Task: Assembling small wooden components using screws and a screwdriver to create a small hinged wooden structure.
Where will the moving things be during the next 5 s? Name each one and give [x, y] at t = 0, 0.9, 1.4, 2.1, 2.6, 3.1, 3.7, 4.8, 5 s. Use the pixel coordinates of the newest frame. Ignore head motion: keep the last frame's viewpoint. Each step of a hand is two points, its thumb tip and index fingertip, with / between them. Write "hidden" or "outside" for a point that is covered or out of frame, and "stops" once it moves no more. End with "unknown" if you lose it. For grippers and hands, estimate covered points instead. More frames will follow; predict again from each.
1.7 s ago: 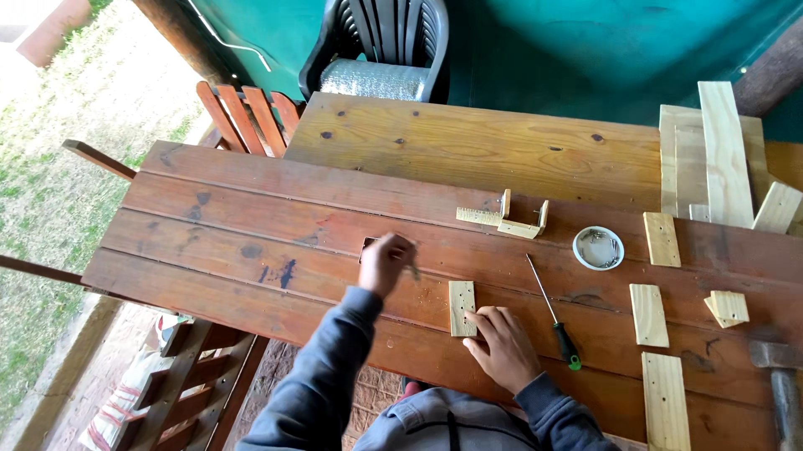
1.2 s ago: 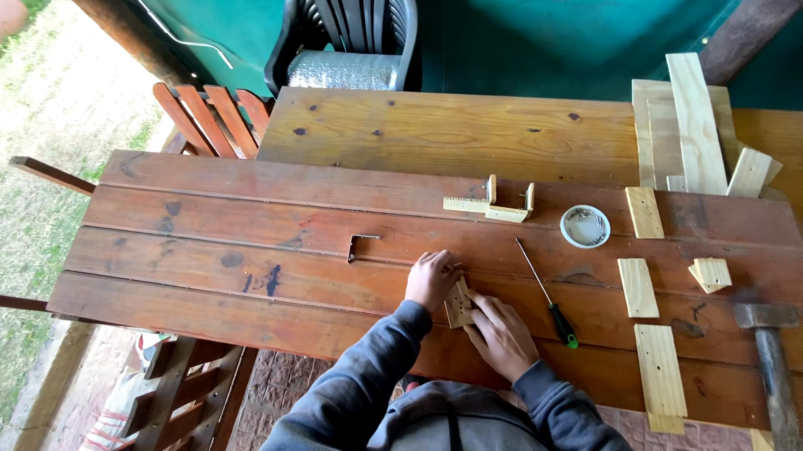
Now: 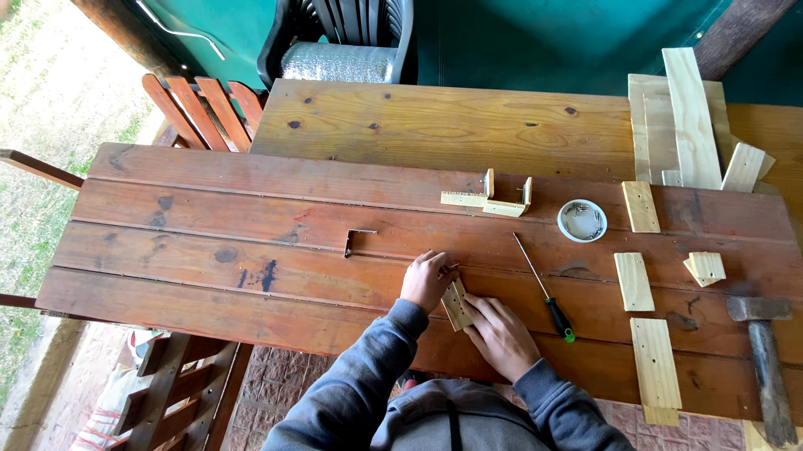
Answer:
metal L-bracket: [455, 289] [464, 281] [464, 281] [464, 281] [461, 281] [456, 277] stops
green and black screwdriver: [550, 301] [550, 301] [550, 301] [550, 301] [550, 301] [550, 301] [550, 301] [496, 265] [492, 267]
left hand: [456, 273]/[449, 268] [440, 281]/[441, 284] unknown
right hand: [465, 328]/[459, 305] [519, 284]/[521, 264] [578, 215]/[575, 210] [564, 222]/[566, 223] [465, 278]/[462, 278] [460, 279]/[460, 276] [478, 276]/[479, 274] [512, 270]/[515, 234] [503, 271]/[504, 237]

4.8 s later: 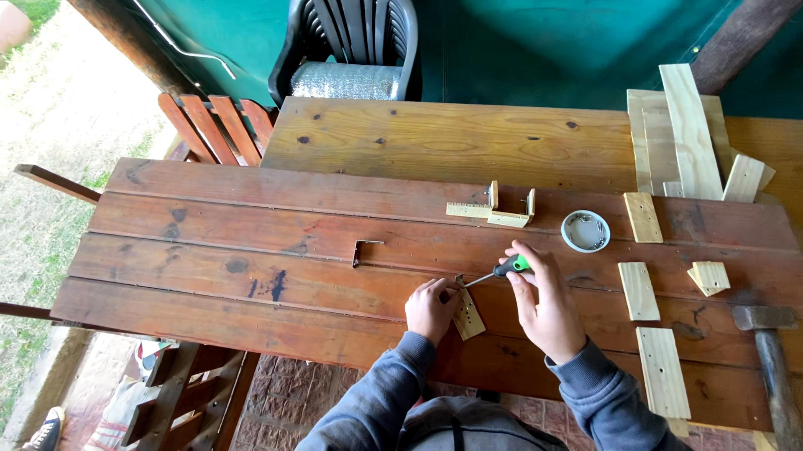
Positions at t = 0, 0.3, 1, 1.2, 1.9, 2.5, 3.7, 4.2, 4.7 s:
green and black screwdriver: [498, 271] [494, 273] [483, 266] [477, 276] [469, 269] [477, 266] [464, 272] [475, 268] [478, 272]
right hand: [514, 275]/[516, 241] [505, 277]/[505, 243] [483, 273]/[485, 246] [475, 281]/[477, 257] [473, 276]/[468, 261] [489, 269]/[484, 253] [467, 280]/[472, 263] [482, 273]/[470, 256] [469, 278]/[477, 259]

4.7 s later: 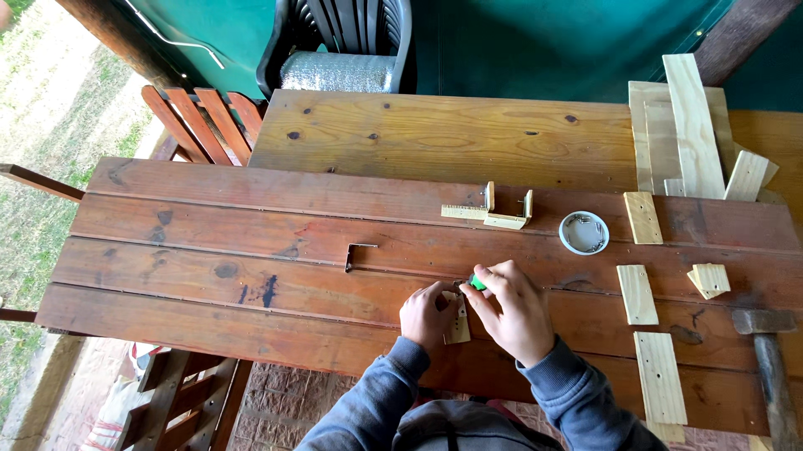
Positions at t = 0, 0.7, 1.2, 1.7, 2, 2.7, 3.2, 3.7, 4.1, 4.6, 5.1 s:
green and black screwdriver: [476, 283] [557, 291] [550, 307] [550, 307] [550, 307] [550, 307] [550, 307] [549, 305] [571, 292] [498, 307] [490, 310]
left hand: [454, 303]/[454, 292] [456, 303]/[451, 294] [460, 300]/[453, 291] [459, 303]/[452, 293] [457, 304]/[451, 293] [457, 304]/[452, 293] [464, 314]/[460, 305] stops
right hand: [465, 289]/[474, 270] [564, 316]/[589, 312] [578, 283]/[586, 285] [571, 240]/[569, 239] [570, 231]/[571, 231] [469, 308]/[468, 308] [467, 308]/[469, 309] [538, 318]/[549, 300] [563, 301]/[576, 279] [502, 310]/[510, 282] [487, 313]/[499, 287]

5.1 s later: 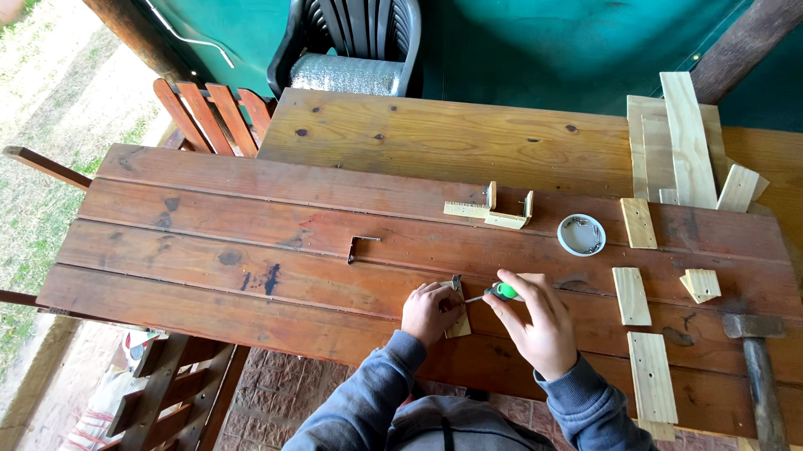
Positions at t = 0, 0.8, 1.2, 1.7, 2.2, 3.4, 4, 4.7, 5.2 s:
green and black screwdriver: [492, 293] [479, 292] [470, 296] [475, 296] [468, 297] [469, 293] [471, 292] [472, 283] [482, 278]
right hand: [488, 299]/[501, 274] [479, 298]/[479, 274] [471, 305]/[467, 275] [464, 298]/[471, 284] [465, 309]/[466, 289] [480, 304]/[467, 287] [457, 306]/[472, 296] [483, 308]/[470, 292] [477, 300]/[490, 281]

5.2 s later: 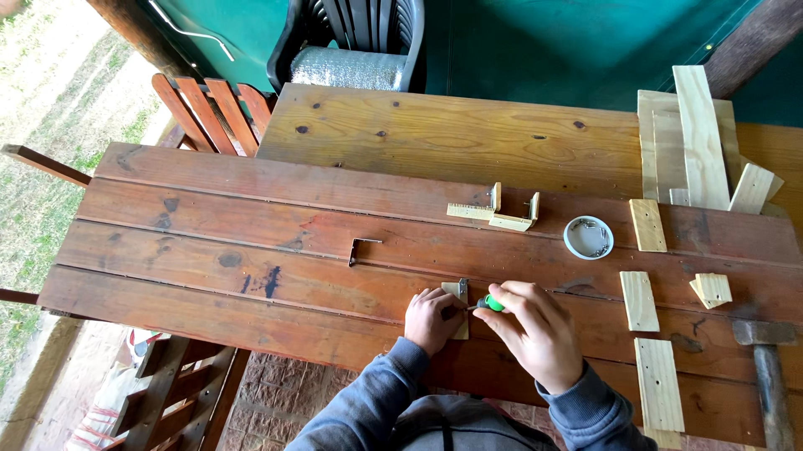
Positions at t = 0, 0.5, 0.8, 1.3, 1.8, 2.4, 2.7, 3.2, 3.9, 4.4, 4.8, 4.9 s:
short drilled wooden piece: [457, 314] [455, 302] [463, 299] [457, 291] [456, 293] [442, 297] [428, 299] [440, 297] [441, 292] [448, 280] [459, 278] [461, 277]
metal L-bracket: [463, 289] [465, 290] [480, 300] [475, 300] [475, 302] [468, 309] [449, 315] [447, 321] [443, 312] [444, 300] [453, 298] [452, 298]
green and black screwdriver: [487, 303] [554, 292] [552, 319] stops
longer drilled wooden piece: [659, 383] [659, 383] [659, 383] [659, 383] [668, 370] [531, 334] [485, 324] [468, 319] [464, 316] [465, 319] [467, 328] [467, 329]
left hand: [465, 312]/[463, 308] [469, 324]/[462, 309] [453, 320]/[460, 297] [450, 311]/[447, 278] [451, 310]/[449, 279] [437, 310]/[441, 276] [427, 312]/[437, 274] [433, 310]/[456, 274] [431, 316]/[436, 267] [439, 305]/[435, 301] [450, 296]/[445, 294] [448, 295]/[447, 290]
right hand: [480, 312]/[494, 293] [567, 322]/[585, 307] [556, 350]/[568, 342] [629, 354]/[635, 351] [646, 373]/[675, 364] [531, 351]/[542, 330] [485, 343]/[487, 322] [466, 340]/[464, 333] [472, 342]/[458, 331] [466, 360]/[457, 329] [459, 374]/[455, 327] [460, 375]/[455, 327]

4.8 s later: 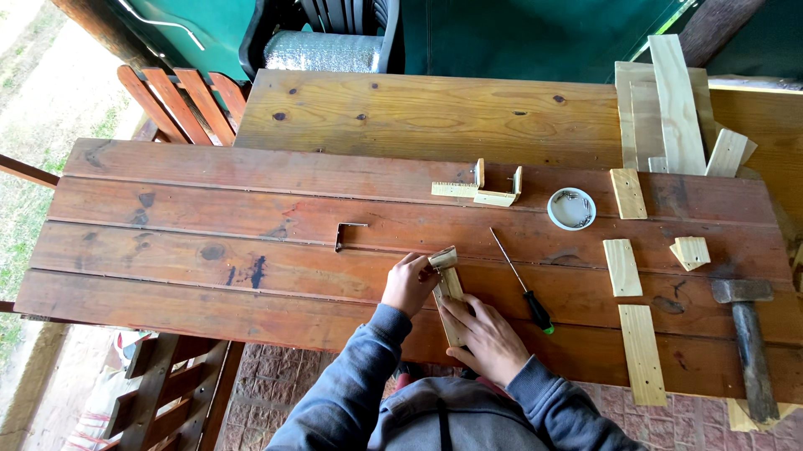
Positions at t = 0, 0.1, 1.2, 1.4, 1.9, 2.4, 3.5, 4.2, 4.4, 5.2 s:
left hand: [436, 276]/[430, 275] [434, 275]/[431, 270] [432, 272]/[436, 265] [435, 271]/[438, 266] [436, 271]/[438, 265] [437, 270]/[438, 265] [439, 288]/[437, 274] stops
right hand: [448, 352]/[441, 306] [449, 352]/[441, 306] [443, 352]/[441, 301] [449, 351]/[443, 302] [446, 348]/[444, 300] [447, 348]/[443, 302] [529, 253]/[524, 246] [576, 211]/[580, 202] [573, 209]/[577, 206] [486, 259]/[480, 253]

